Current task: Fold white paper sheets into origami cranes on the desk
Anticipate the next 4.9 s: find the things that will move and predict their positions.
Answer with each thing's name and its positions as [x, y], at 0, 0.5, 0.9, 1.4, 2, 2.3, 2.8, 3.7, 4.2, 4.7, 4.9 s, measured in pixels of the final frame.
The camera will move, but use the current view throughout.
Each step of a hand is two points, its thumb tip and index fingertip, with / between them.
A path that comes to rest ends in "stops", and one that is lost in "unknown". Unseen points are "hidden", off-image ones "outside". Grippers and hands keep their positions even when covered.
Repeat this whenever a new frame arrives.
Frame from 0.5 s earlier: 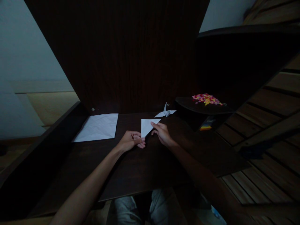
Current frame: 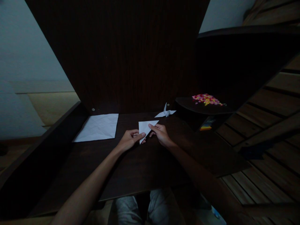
white origami paper sheet: [145, 128] [141, 133] [141, 134] [142, 130] [142, 126] [142, 126] [142, 123] [141, 124] stops
left hand: [146, 135]/[146, 135] [141, 129]/[142, 135] [138, 127]/[137, 134] [141, 130]/[136, 124] [142, 132]/[140, 126] [143, 133]/[140, 125] [139, 129]/[136, 122] [135, 125]/[136, 129] [138, 127]/[135, 120] [139, 129]/[139, 127] [139, 130]/[137, 123]
right hand: [148, 125]/[148, 129] [148, 127]/[146, 132] [149, 125]/[149, 131] [151, 123]/[149, 131] [148, 126]/[147, 132] [150, 124]/[148, 130] [151, 124]/[149, 128] [148, 129]/[146, 127] [148, 129]/[147, 121] [152, 124]/[148, 125] [149, 128]/[148, 123]

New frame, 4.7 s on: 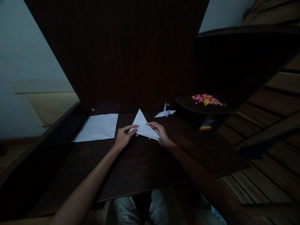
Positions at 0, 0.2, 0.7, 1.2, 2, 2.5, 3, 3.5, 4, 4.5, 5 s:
white origami paper sheet: [142, 126] [142, 125] [143, 124] [143, 124] [136, 122] [140, 125] [142, 126] [143, 130] [146, 130] [143, 122] [139, 121]
left hand: [138, 129]/[139, 127] [139, 130]/[137, 123] [138, 130]/[135, 121] [137, 132]/[134, 119] [130, 123]/[131, 128] [134, 124]/[131, 125] [143, 136]/[137, 123] [145, 139]/[139, 123] [145, 139]/[143, 126] [131, 130]/[132, 120] [128, 124]/[126, 123]
right hand: [151, 124]/[147, 125] [149, 128]/[148, 123] [148, 128]/[148, 122] [148, 128]/[149, 126] [146, 130]/[149, 132] [149, 126]/[151, 128] [148, 126]/[151, 128] [148, 127]/[151, 130] [149, 127]/[151, 130] [152, 128]/[152, 125] [155, 126]/[157, 129]

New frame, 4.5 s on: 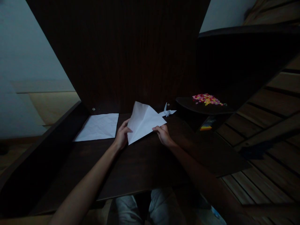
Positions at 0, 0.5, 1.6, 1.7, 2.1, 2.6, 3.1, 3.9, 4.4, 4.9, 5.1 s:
white origami paper sheet: [144, 121] [139, 120] [142, 128] [142, 128] [142, 129] [141, 134] [138, 133] stops
left hand: [131, 130]/[132, 120] [128, 124]/[127, 123] [133, 134]/[135, 132] [134, 135]/[135, 133] [134, 137]/[140, 133] [136, 140]/[139, 140] [136, 139]/[139, 137] [135, 136]/[130, 119] [133, 133]/[131, 120] [132, 130]/[132, 128] [131, 131]/[133, 127]
right hand: [152, 128]/[152, 125] [156, 126]/[157, 128] [150, 130]/[150, 131] [149, 131]/[150, 131] [149, 132]/[145, 130] [151, 135]/[142, 129] [145, 138]/[141, 130] [145, 137]/[142, 129] stops

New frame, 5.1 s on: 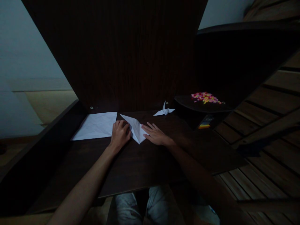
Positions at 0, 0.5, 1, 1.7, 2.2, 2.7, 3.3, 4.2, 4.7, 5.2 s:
white origami paper sheet: [135, 129] [136, 130] [136, 129] [136, 129] [140, 131] [140, 131] [140, 133] stops
left hand: [129, 129]/[131, 126] [132, 131]/[134, 129] [139, 136]/[137, 135] [141, 141]/[142, 128] [145, 142]/[145, 133] [148, 145]/[148, 131] [137, 135]/[133, 138] [140, 138]/[141, 128] stops

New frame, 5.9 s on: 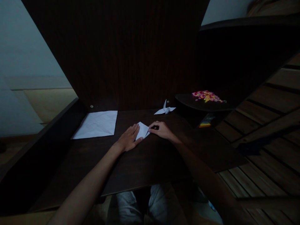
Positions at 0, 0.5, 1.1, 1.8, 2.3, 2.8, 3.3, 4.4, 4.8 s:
right hand: [149, 130]/[148, 129] [148, 130]/[148, 129] [149, 130]/[147, 130] [150, 132]/[149, 132] [152, 131]/[149, 132] [151, 129]/[146, 128] [150, 131]/[149, 128] [146, 136]/[146, 127] [147, 133]/[146, 133]

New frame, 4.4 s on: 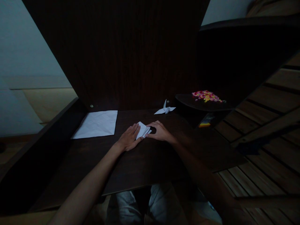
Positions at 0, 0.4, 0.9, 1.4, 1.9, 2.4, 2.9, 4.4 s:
white origami paper sheet: [142, 131] [141, 131] [141, 132] [141, 131] [140, 132] [140, 130] [140, 130] [147, 129]
left hand: [143, 138]/[141, 127] [143, 138]/[140, 127] [143, 137]/[141, 127] [143, 139]/[140, 127] [136, 133]/[137, 127] [140, 139]/[131, 118] [141, 139]/[128, 116] [142, 133]/[139, 130]
right hand: [146, 136]/[146, 127] [147, 132]/[146, 133] [151, 134]/[146, 135] [152, 132]/[148, 132] [144, 133]/[147, 131] [142, 135]/[146, 128] [146, 129]/[146, 126] [152, 119]/[151, 120]

